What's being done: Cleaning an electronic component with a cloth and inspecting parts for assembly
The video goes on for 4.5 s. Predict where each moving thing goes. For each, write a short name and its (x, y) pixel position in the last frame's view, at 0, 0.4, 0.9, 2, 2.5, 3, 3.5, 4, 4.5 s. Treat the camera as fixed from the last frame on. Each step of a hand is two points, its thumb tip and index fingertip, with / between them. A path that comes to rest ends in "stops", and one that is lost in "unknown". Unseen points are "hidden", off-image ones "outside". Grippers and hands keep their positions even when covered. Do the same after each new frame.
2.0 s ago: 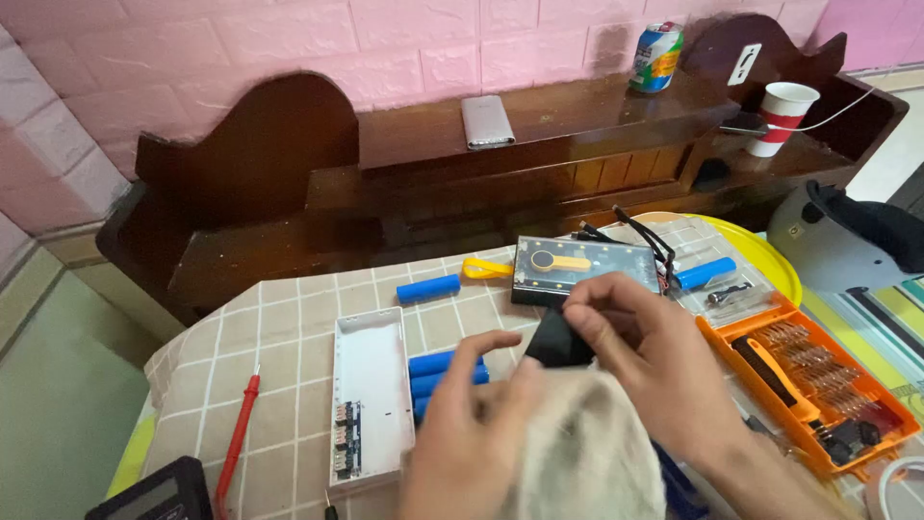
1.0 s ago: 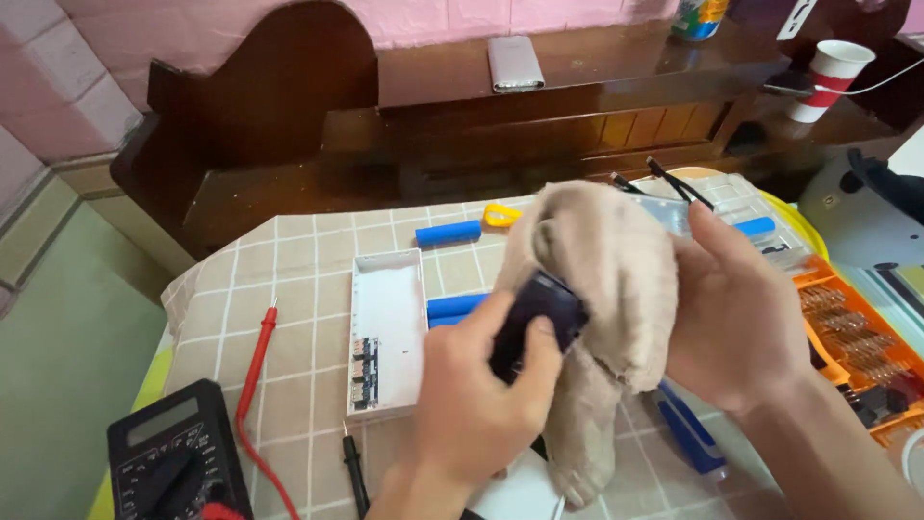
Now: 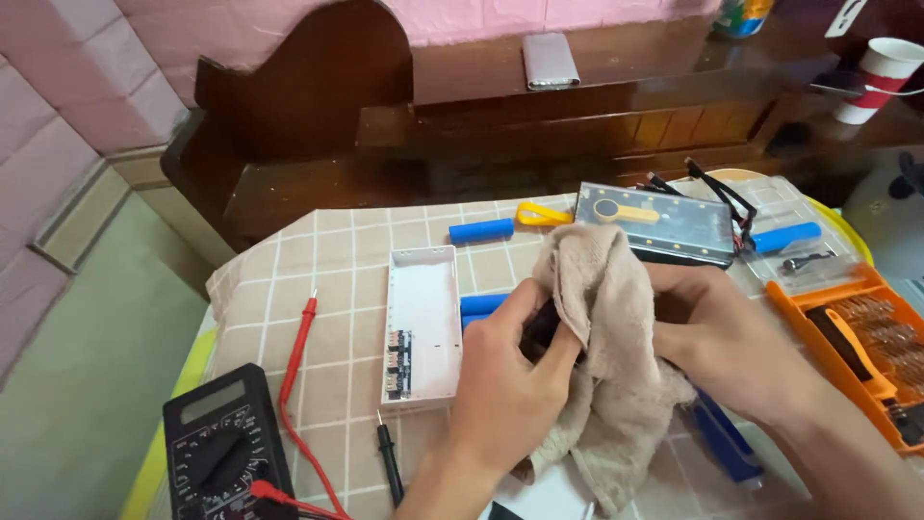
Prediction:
small black plastic component: (546, 325) (568, 282) (565, 275) (555, 299) (560, 294) (541, 336) (564, 349) (562, 353) (558, 338)
beige cloth: (606, 354) (624, 351) (615, 352) (598, 373) (602, 368) (599, 400) (610, 397) (618, 394) (617, 408)
left hand: (579, 312)/(572, 327) (580, 308)/(560, 349) (566, 297)/(561, 323) unknown
right hand: (618, 343)/(575, 304) (636, 293)/(613, 296) (616, 302)/(593, 269) (596, 293)/(586, 273) (615, 285)/(602, 293) (579, 344)/(569, 316) (585, 308)/(577, 312) (616, 332)/(572, 274) (603, 317)/(586, 326)

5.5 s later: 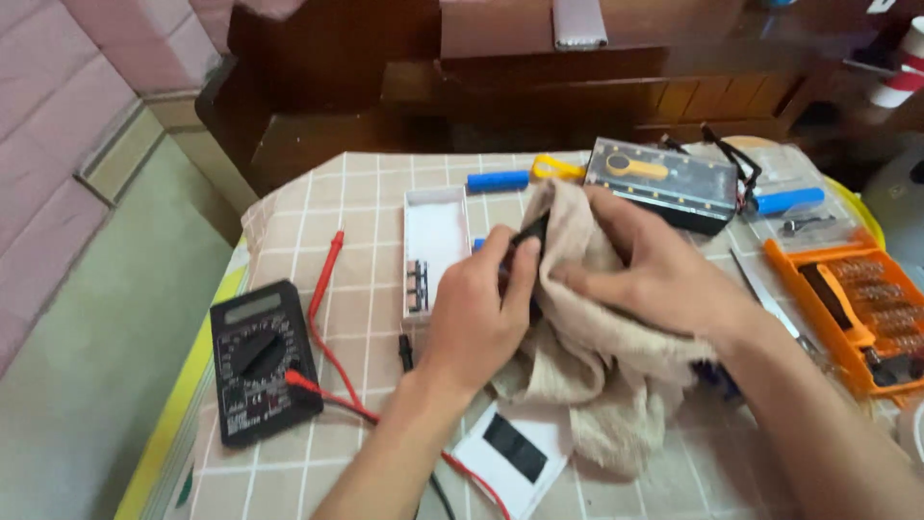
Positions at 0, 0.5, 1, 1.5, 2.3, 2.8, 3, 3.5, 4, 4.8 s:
small black plastic component: (533, 246) (542, 238) (545, 216) (550, 271) (536, 240) (539, 222) (551, 232) (541, 227) (540, 228) (544, 248)
left hand: (532, 242)/(525, 265) (532, 240)/(531, 266) (547, 250)/(532, 277) (543, 273)/(527, 293) (542, 240)/(533, 225) (538, 245)/(522, 272) (553, 252)/(525, 282) (531, 252)/(520, 272) (526, 248)/(516, 280) (523, 234)/(530, 240)
right hand: (554, 279)/(538, 216) (567, 245)/(578, 270) (575, 248)/(569, 242) (570, 263)/(561, 250) (559, 262)/(552, 249) (556, 269)/(551, 239) (552, 282)/(557, 262) (554, 267)/(554, 272) (567, 245)/(566, 254) (562, 253)/(551, 237)

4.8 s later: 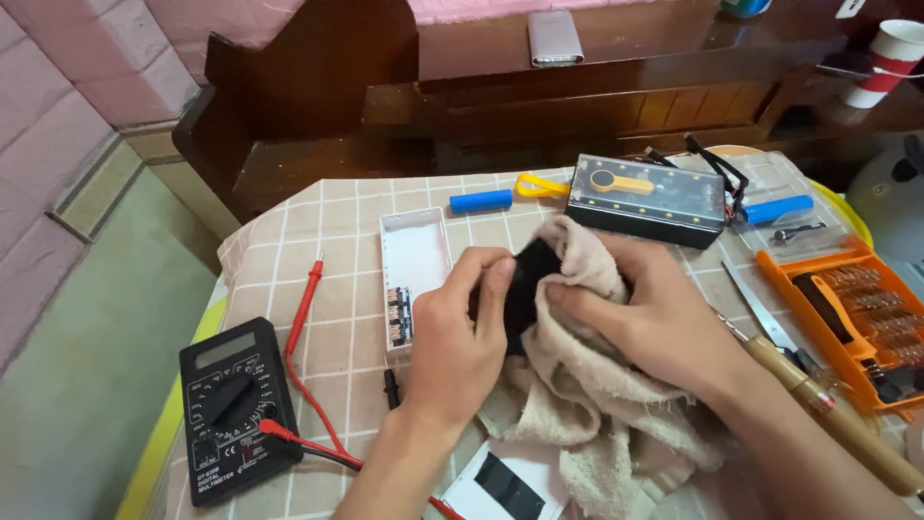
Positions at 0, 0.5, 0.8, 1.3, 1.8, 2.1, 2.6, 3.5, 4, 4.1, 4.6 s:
small black plastic component: (528, 280) (533, 269) (526, 275) (530, 280) (543, 285) (535, 275) (542, 262) (550, 255) (536, 292) (532, 292) (531, 277)
left hand: (505, 268)/(513, 273) (522, 282)/(521, 264) (498, 265)/(497, 235) (514, 280)/(528, 250) (536, 303)/(547, 244) (504, 266)/(504, 242) (514, 265)/(509, 244) (532, 282)/(525, 264) (509, 286)/(501, 314) (506, 284)/(499, 315) (500, 271)/(516, 265)
right hand: (547, 285)/(536, 267) (568, 248)/(565, 266) (540, 290)/(546, 282) (544, 287)/(541, 277) (566, 251)/(563, 273) (546, 286)/(547, 271) (559, 256)/(559, 240) (555, 271)/(557, 244) (552, 274)/(550, 280) (548, 289)/(550, 287) (544, 281)/(542, 280)

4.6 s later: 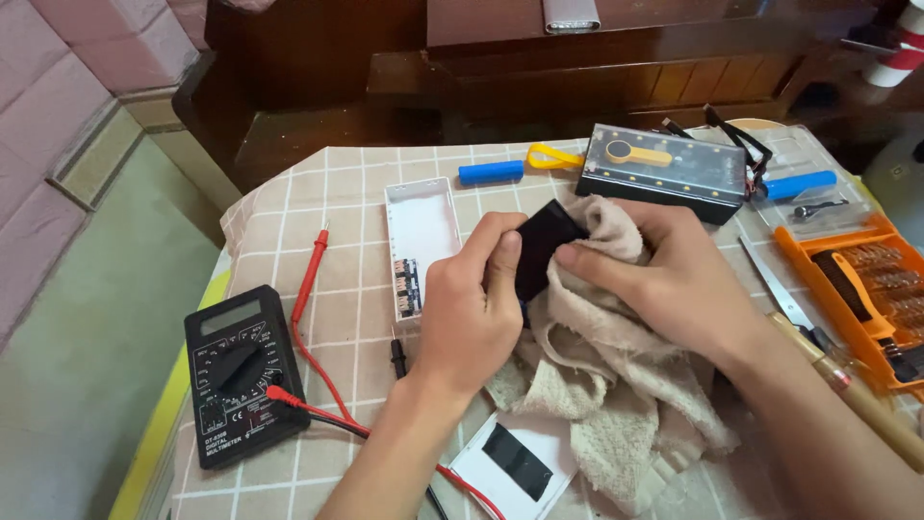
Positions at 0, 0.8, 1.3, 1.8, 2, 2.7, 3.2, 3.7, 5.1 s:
small black plastic component: (544, 247) (546, 248) (537, 268) (556, 228) (551, 251) (554, 238) (548, 249) (553, 226) (546, 269)
left hand: (513, 239)/(530, 235) (537, 253)/(540, 233) (515, 232)/(532, 226) (548, 255)/(531, 189) (528, 254)/(552, 203) (547, 256)/(524, 229) (534, 251)/(537, 217) (540, 243)/(518, 220) (518, 244)/(542, 230)
right hand: (558, 252)/(555, 251) (572, 229)/(580, 252) (554, 282)/(563, 274) (572, 231)/(578, 241) (572, 228)/(562, 226) (571, 243)/(561, 222) (569, 238)/(569, 231) (576, 225)/(589, 251) (574, 270)/(556, 248)

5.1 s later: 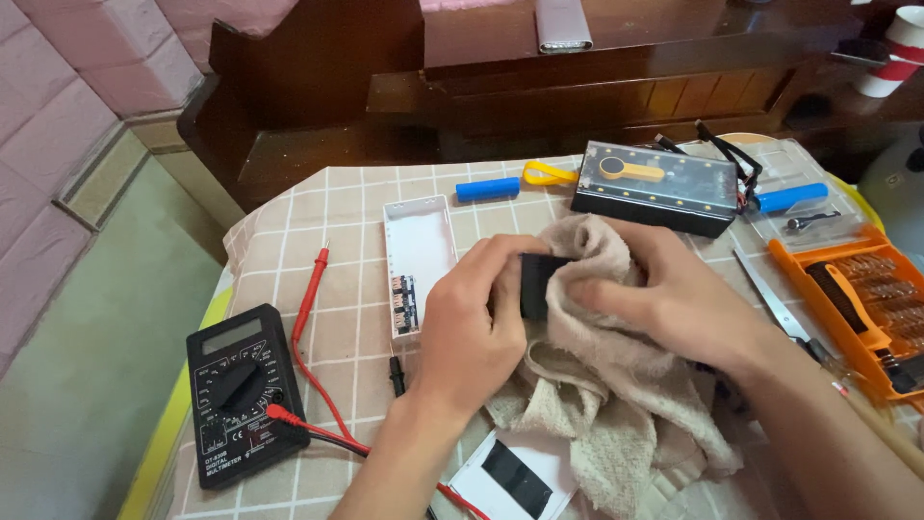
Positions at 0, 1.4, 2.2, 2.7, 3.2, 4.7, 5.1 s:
small black plastic component: (540, 285) (541, 265) (533, 266) (540, 268) (543, 273) (551, 249) (543, 271)
left hand: (512, 261)/(536, 247) (511, 255)/(527, 239) (509, 254)/(532, 236) (535, 266)/(542, 232) (516, 269)/(549, 246) (541, 272)/(529, 239) (514, 264)/(537, 243)
right hand: (568, 285)/(550, 263) (558, 255)/(572, 286) (551, 275)/(547, 267) (561, 253)/(555, 253) (554, 266)/(559, 268) (580, 232)/(560, 234) (561, 253)/(558, 253)

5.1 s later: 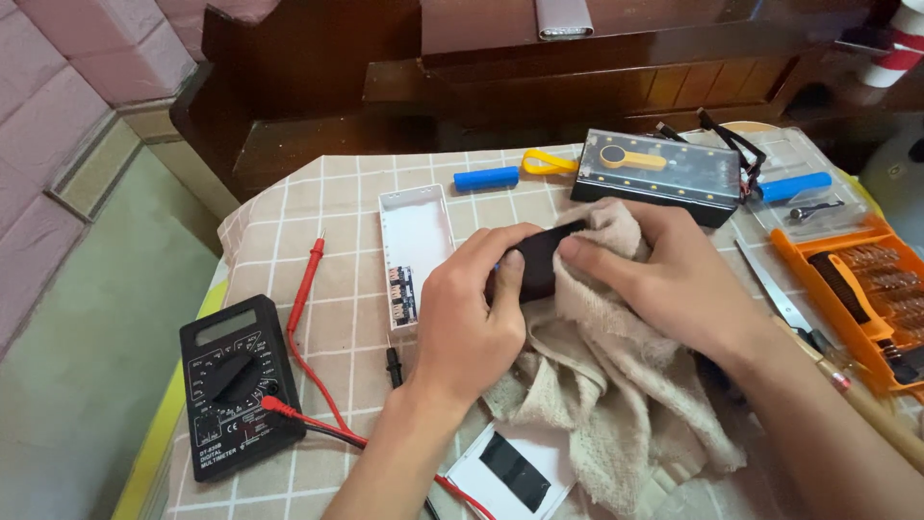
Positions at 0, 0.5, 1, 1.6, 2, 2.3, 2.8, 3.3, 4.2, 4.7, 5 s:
small black plastic component: (543, 261) (528, 255) (522, 273) (537, 256) (548, 238) (546, 257) (535, 273) (539, 229) (531, 245) (534, 250) (539, 265)
left hand: (513, 255)/(536, 233) (513, 242)/(526, 212) (532, 247)/(512, 212) (514, 254)/(530, 206) (539, 252)/(529, 238) (531, 260)/(530, 266) (519, 253)/(537, 244) (522, 242)/(499, 224) (536, 262)/(526, 230) (535, 259)/(518, 217) (525, 257)/(535, 215)
right hand: (561, 243)/(558, 244) (548, 276)/(572, 288) (556, 257)/(561, 250) (560, 246)/(568, 225) (579, 224)/(583, 213) (570, 247)/(574, 228) (559, 255)/(568, 224) (565, 253)/(572, 230) (562, 259)/(561, 232) (558, 263)/(563, 226) (559, 249)/(556, 217)

